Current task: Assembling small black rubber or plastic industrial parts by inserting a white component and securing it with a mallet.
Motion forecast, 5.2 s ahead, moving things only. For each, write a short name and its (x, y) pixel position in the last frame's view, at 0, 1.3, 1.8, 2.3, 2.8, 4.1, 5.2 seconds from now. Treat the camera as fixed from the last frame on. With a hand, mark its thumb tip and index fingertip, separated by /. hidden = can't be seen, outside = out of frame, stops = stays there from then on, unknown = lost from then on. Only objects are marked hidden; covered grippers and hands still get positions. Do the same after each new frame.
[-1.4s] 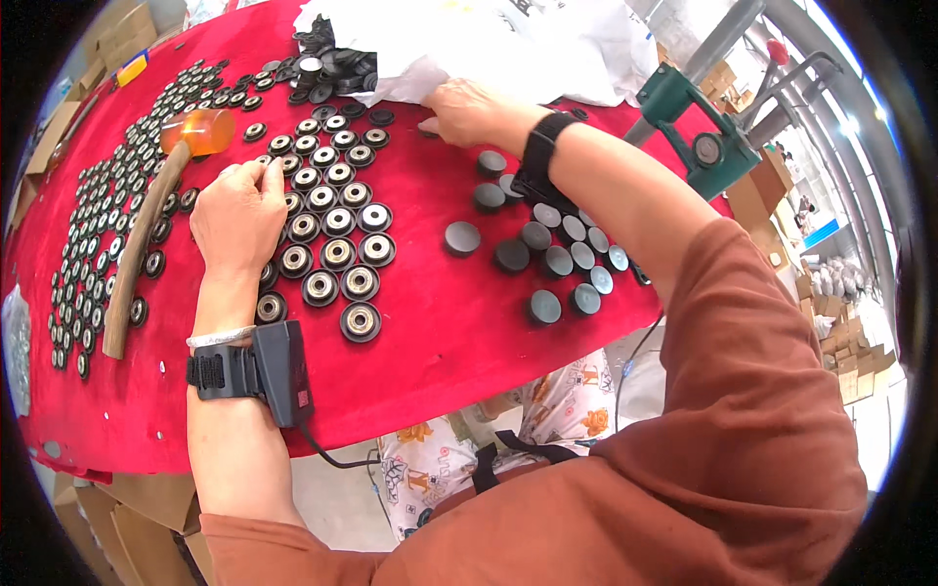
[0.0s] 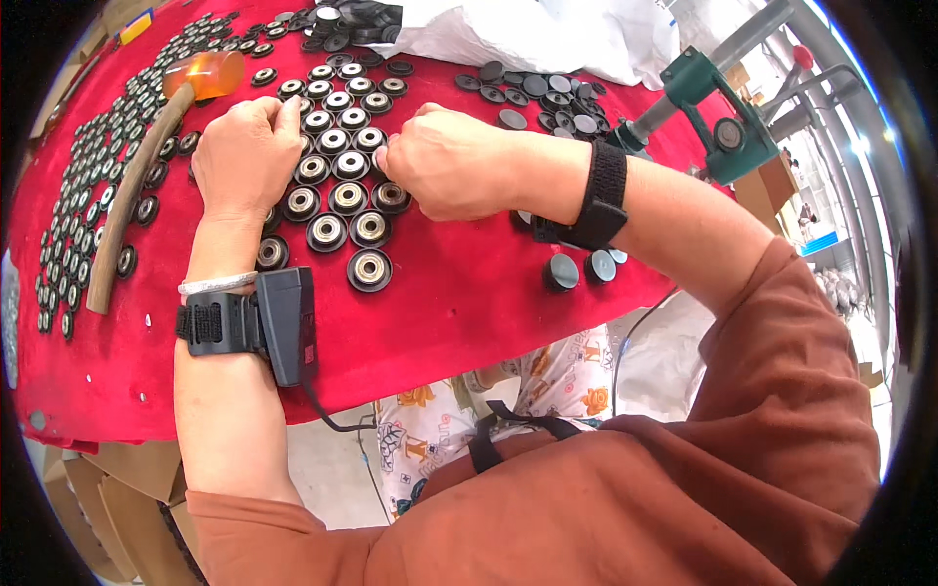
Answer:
black wheel with metal bearing: (387, 163) (451, 175) (451, 175) (451, 175) (451, 175) (451, 175) hidden
right hand: (414, 190)/(415, 175) (613, 121)/(609, 122) (565, 148)/(577, 150) (493, 156)/(495, 149) (495, 197)/(483, 144) (445, 90)/(440, 87) (392, 74)/(376, 68)

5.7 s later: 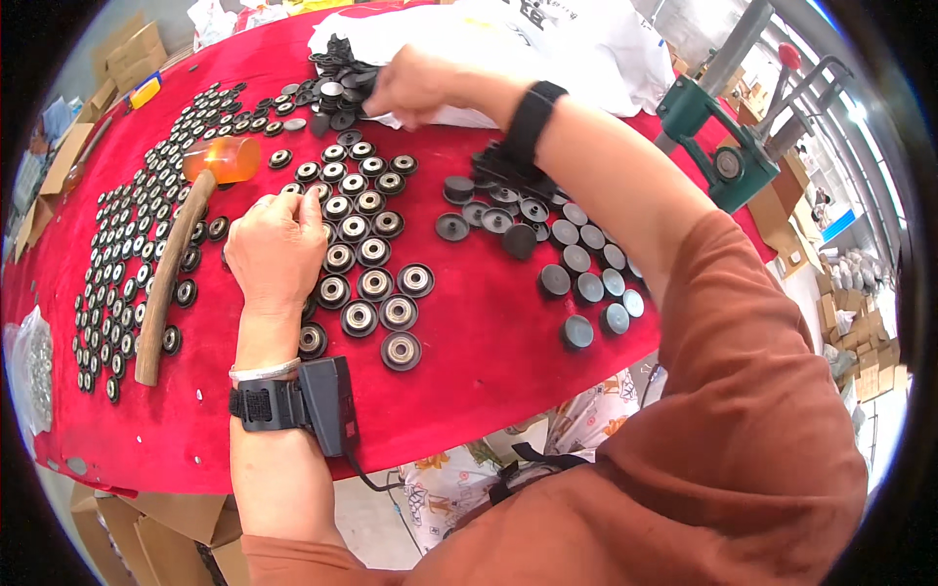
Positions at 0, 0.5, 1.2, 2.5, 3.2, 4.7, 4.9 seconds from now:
black wheel with metal bearing: (416, 280) (416, 280) (416, 280) (416, 280) (413, 281) (514, 275) (514, 275)
right hand: (360, 121)/(394, 119) (462, 195)/(457, 173) (404, 157)/(409, 149) (522, 318)/(515, 281) (421, 291)/(424, 271) (423, 220)/(422, 207) (398, 214)/(383, 202)

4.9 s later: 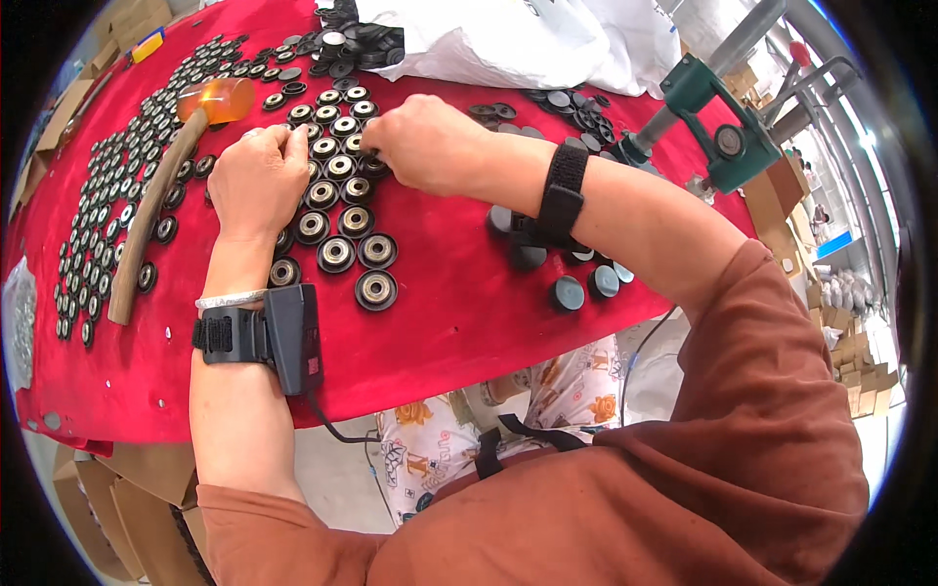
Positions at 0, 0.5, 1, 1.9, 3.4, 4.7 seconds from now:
black wheel with metal bearing: (374, 166) (366, 166) (366, 166) (478, 223) (478, 223) hidden
round black plastic cap: hidden hidden hidden hidden (455, 154) (344, 227)
right hand: (386, 159)/(371, 147) (404, 179)/(396, 173) (403, 174)/(392, 168) (429, 174)/(438, 158) (463, 148)/(462, 138) (404, 241)/(376, 240)

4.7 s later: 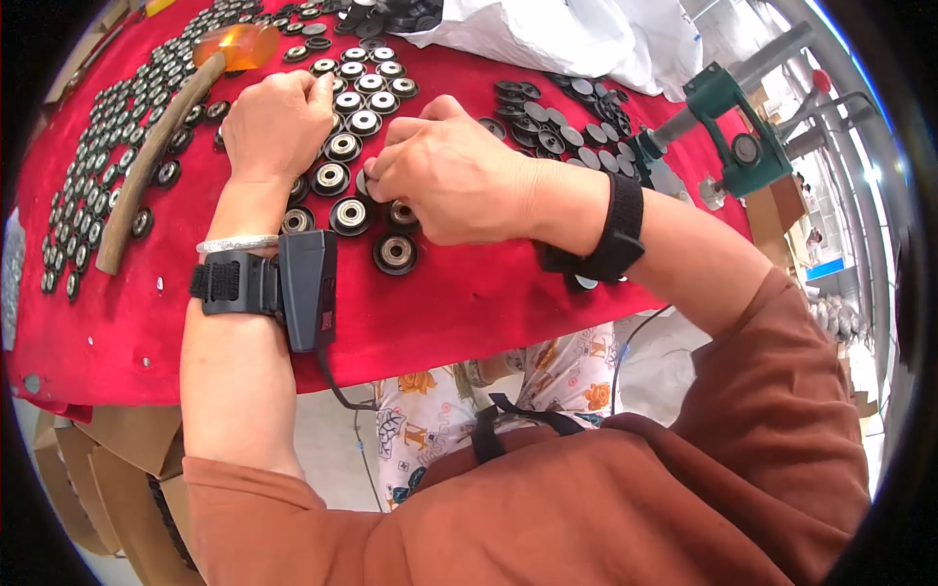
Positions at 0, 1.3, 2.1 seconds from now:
round black plastic cap: (369, 182) (390, 164) (390, 164)
right hand: (429, 203)/(399, 199) (439, 232)/(430, 223) (442, 229)/(433, 218)

